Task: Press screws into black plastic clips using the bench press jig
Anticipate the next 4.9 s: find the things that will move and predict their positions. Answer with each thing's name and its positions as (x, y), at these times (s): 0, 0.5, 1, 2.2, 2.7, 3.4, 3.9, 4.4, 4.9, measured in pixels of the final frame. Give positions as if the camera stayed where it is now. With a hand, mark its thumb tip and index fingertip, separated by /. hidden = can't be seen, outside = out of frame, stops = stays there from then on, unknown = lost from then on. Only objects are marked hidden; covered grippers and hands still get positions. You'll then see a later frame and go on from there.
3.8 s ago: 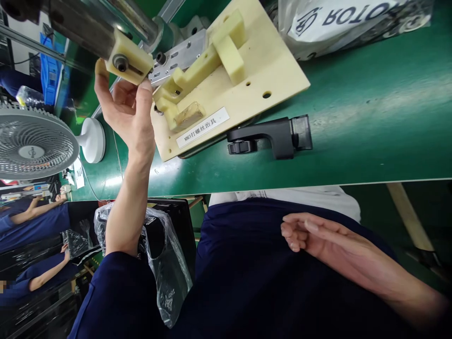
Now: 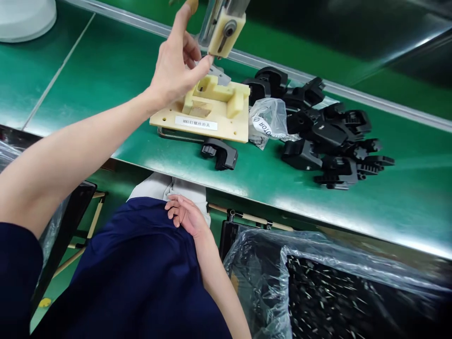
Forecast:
left hand: (202, 60)/outside (203, 64)/(187, 18) (202, 65)/(189, 21) (200, 62)/(188, 11) (201, 61)/(187, 10) (201, 61)/(186, 10) (208, 63)/(183, 10) (208, 61)/(190, 6) (225, 54)/outside
right hand: (178, 197)/(169, 196) (173, 196)/(165, 197) (173, 197)/(166, 197) (177, 199)/(169, 199) (179, 199)/(170, 199) (180, 199)/(170, 199) (180, 198)/(170, 199) (181, 199)/(170, 199) (184, 187)/(174, 190)

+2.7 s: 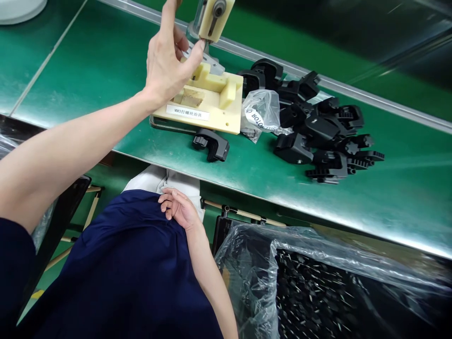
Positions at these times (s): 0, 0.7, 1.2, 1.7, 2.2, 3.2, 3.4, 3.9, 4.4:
black plastic clip: (215, 143) (215, 143) (215, 143) (215, 143) (215, 143) (220, 153) (220, 154) (217, 152) (220, 150)
black knob screw: (200, 142) (200, 142) (200, 142) (200, 142) (200, 142) (203, 148) (205, 153) (203, 153) (208, 144)
left hand: (193, 46)/outside (193, 46)/outside (200, 49)/outside (200, 47)/outside (215, 37)/outside (212, 45)/outside (210, 50)/outside (213, 46)/outside (216, 38)/outside
right hand: (171, 190)/(162, 191) (171, 190)/(163, 190) (172, 189)/(163, 190) (172, 189)/(163, 190) (177, 178)/(166, 181) (218, 151)/(228, 131) (220, 154)/(235, 132) (218, 154)/(238, 130) (219, 150)/(235, 125)

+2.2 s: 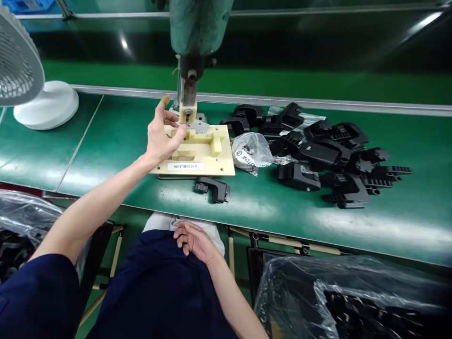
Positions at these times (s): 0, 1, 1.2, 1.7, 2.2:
black plastic clip: (216, 188) (219, 195) (218, 198) (215, 197) (219, 192)
black knob screw: (201, 188) (201, 195) (204, 201) (202, 201) (205, 191)
right hand: (184, 223)/(176, 226) (214, 199)/(217, 183) (216, 202)/(220, 187) (214, 202)/(221, 188) (215, 197)/(222, 177)

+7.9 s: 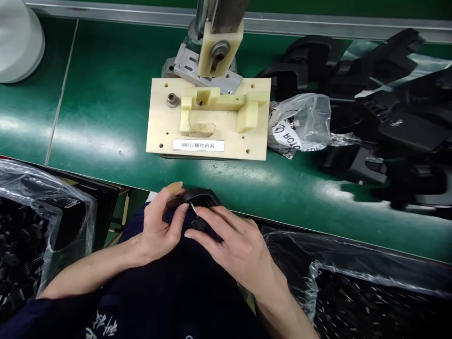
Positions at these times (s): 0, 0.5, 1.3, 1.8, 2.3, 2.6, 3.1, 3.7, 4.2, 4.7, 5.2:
black plastic clip: (202, 199) (199, 198) (219, 204) (224, 132) (225, 106) (221, 109) (213, 107) stops
black knob screw: (198, 220) (191, 215) (200, 209) (199, 137) (204, 113) stops
left hand: (184, 205)/(184, 183) (183, 202)/(182, 181) (193, 218)/(196, 179) (197, 153)/(195, 103) (202, 122)/(194, 88) (200, 122)/(195, 89) (192, 101)/(176, 44) (215, 83)/(193, 11) (205, 86)/(190, 12) (214, 94)/(204, 17) (206, 89)/outside
right hand: (187, 227)/(194, 207) (198, 221)/(193, 211) (204, 209)/(213, 184) (215, 152)/(230, 112) (217, 129)/(227, 87) (212, 130)/(223, 93) (218, 138)/(233, 84) (216, 85)/(213, 89) (218, 77)/(214, 89) stops

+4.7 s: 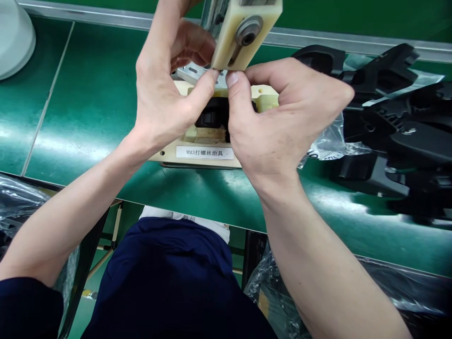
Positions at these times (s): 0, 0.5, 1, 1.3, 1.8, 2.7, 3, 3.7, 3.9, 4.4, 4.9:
left hand: (232, 88)/outside (221, 83)/outside (212, 83)/outside (225, 82)/outside (231, 81)/outside (236, 88)/outside (234, 87)/outside (229, 83)/outside (232, 79)/outside (238, 76)/outside (252, 73)/outside
right hand: (233, 72)/(228, 89) (235, 71)/(228, 88) (235, 70)/(230, 88) (238, 69)/(231, 89) (235, 71)/(232, 91) (238, 78)/(234, 94) (234, 73)/(230, 91) (230, 109)/(221, 128) (213, 149)/(210, 161) (106, 317)/(115, 304) unknown

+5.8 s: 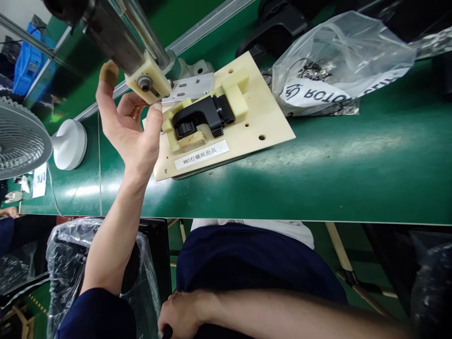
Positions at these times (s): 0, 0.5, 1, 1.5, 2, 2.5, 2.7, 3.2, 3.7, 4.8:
right hand: outside/(169, 335) outside outside/(181, 332) (173, 327)/(177, 311) stops

